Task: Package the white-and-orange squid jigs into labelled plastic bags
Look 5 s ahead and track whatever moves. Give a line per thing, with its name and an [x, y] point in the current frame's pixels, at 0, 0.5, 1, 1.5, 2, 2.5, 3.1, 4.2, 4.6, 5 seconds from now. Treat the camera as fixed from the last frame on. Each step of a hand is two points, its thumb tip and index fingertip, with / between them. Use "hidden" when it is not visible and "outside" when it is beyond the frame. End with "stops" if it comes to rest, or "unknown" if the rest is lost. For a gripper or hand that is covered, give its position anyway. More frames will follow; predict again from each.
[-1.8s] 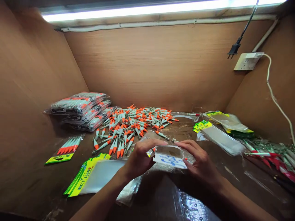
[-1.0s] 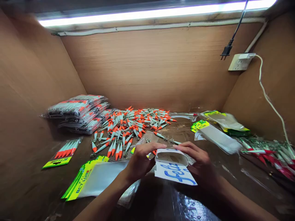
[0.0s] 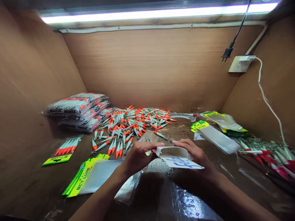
white paper sleeve with blue lettering: [176, 157] [178, 181] [175, 164] [167, 155] [170, 165] [169, 166] [169, 168] [169, 170] [166, 170] [168, 172]
white-and-orange squid jig: [174, 141] [181, 143] [189, 162] [182, 168] [174, 175] [174, 175] [173, 176] [174, 178] [174, 178] [174, 181]
white-and-orange squid jig: hidden hidden [179, 143] [179, 143] [183, 139] [176, 162] [173, 171] [172, 172] [173, 172] [172, 175]
white-and-orange squid jig: hidden hidden hidden hidden hidden [143, 149] [143, 149] [181, 165] [174, 168] [173, 170]
left hand: [156, 152]/[163, 144] [162, 180]/[170, 162] [169, 184]/[173, 150] [164, 173]/[169, 143] [156, 176]/[165, 154] [158, 177]/[164, 154] [159, 185]/[163, 158] [160, 185]/[162, 162] [160, 186]/[163, 161] [161, 189]/[161, 164]
right hand: [179, 157]/[173, 144] [189, 146]/[189, 146] [194, 165]/[194, 166] [180, 165]/[177, 168] [187, 144]/[185, 143] [177, 163]/[176, 164] [177, 156]/[173, 157] [189, 166]/[188, 164] [173, 167]/[172, 169] [171, 151]/[169, 152]

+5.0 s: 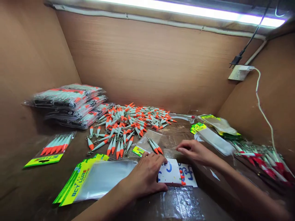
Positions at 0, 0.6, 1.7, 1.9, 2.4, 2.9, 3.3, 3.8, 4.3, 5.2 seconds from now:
white paper sleeve with blue lettering: [174, 174] [174, 173] [173, 170] [176, 171] [176, 171] [176, 170] [175, 169] [176, 159] [196, 150] [199, 140]
clear plastic bag with yellow label: [147, 143] [147, 143] [147, 143] [147, 143] [147, 143] [147, 143] [147, 143] [147, 143] [147, 143] [155, 154]
white-and-orange squid jig: [181, 183] [181, 183] [181, 180] [182, 181] [181, 180] [182, 181] [182, 179] [183, 165] hidden hidden
white-and-orange squid jig: [157, 147] [166, 133] hidden hidden hidden hidden hidden hidden hidden hidden
white-and-orange squid jig: [154, 147] [154, 147] [184, 166] hidden hidden hidden hidden hidden hidden hidden
white-and-orange squid jig: [166, 133] [166, 133] [166, 133] [166, 133] [169, 132] [188, 161] [182, 161] [183, 149] hidden hidden
left hand: [167, 192]/[167, 166] [166, 194]/[167, 166] [165, 187]/[168, 161] [165, 188]/[168, 163] [164, 188]/[168, 158] [166, 187]/[168, 158] [167, 188]/[169, 162] [168, 173]/[167, 153] [188, 171]/[184, 149] [163, 147]/[157, 144]
right hand: [177, 152]/[174, 153] [171, 137]/[170, 137] [179, 165]/[176, 167] [181, 154]/[177, 155] [171, 135]/[170, 135] [187, 162]/[184, 162] [178, 161]/[176, 161] [197, 142]/[193, 139] [195, 158]/[183, 150] [205, 143]/[193, 138]

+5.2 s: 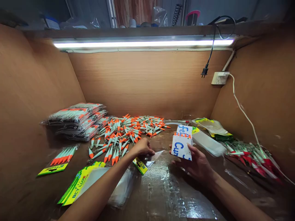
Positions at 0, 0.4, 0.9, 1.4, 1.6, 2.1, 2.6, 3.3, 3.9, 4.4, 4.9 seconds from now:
white paper sleeve with blue lettering: [182, 142] [176, 154] [173, 167] [173, 173] [172, 178] [171, 180] [168, 176] [166, 172] [166, 170] [164, 170] [169, 170]
clear plastic bag with yellow label: [148, 160] [142, 152] [137, 158] [141, 153] [146, 157] [146, 157] [144, 158] [142, 163] [142, 162] [139, 160] [141, 158]
left hand: [155, 153]/[150, 150] [150, 143]/[146, 147] [147, 147]/[144, 148] [148, 161]/[151, 162] [151, 183]/[153, 165] [157, 175]/[161, 166] [155, 178]/[160, 173] [157, 173]/[158, 176] [161, 181]/[162, 170] [158, 181]/[160, 154] [167, 187]/[168, 155]
right hand: [187, 145]/[178, 142] [182, 156]/[169, 156] [180, 163]/[168, 170] [178, 167]/[169, 180] [176, 175]/[170, 182] [172, 177]/[166, 174] [169, 176]/[166, 162] [172, 187]/[167, 156] [170, 184]/[164, 166] [170, 184]/[165, 165] [174, 186]/[167, 153]

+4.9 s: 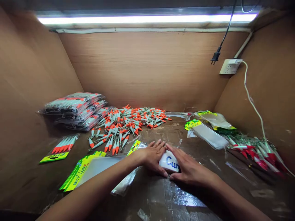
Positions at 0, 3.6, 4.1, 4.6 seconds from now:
white paper sleeve with blue lettering: [169, 161] hidden [126, 120] [140, 131]
clear plastic bag with yellow label: [141, 149] hidden [133, 140] [145, 151]
right hand: [173, 176]/[167, 145] [152, 117]/[153, 100] [146, 122]/[145, 107] [144, 123]/[147, 109]

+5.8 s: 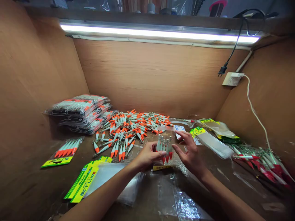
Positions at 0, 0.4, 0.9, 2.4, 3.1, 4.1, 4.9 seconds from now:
clear plastic bag with yellow label: [164, 151] [166, 156] [166, 156] [162, 150] [159, 151] [158, 148] [157, 139]
left hand: [168, 153]/[168, 150] [172, 157]/[170, 153] [171, 156]/[169, 149] [165, 148]/[162, 144] [161, 144]/[157, 145] [162, 146]/[159, 139] [157, 139]/[157, 137]
right hand: [174, 144]/[174, 132] [172, 143]/[170, 144] [170, 143]/[170, 145] [163, 137]/[163, 140] [161, 139]/[160, 140] [166, 135]/[161, 132] [159, 138]/[162, 142]

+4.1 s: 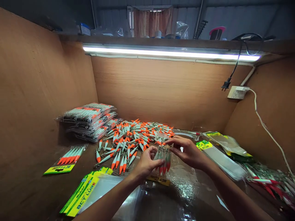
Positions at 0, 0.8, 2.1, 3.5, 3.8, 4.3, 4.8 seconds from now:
clear plastic bag with yellow label: [162, 162] [161, 152] [158, 162] [159, 164] [158, 163] stops
left hand: [166, 161]/[163, 152] [161, 152]/[161, 150] [166, 161]/[162, 159] [167, 163]/[163, 162] [166, 164]/[162, 162] [164, 161]/[161, 160] [164, 161]/[161, 158]
right hand: [170, 149]/[165, 145] [163, 151]/[166, 155] [169, 150]/[169, 151] [173, 152]/[171, 155] [172, 157]/[170, 156] [168, 157]/[167, 158] [165, 157]/[165, 157]

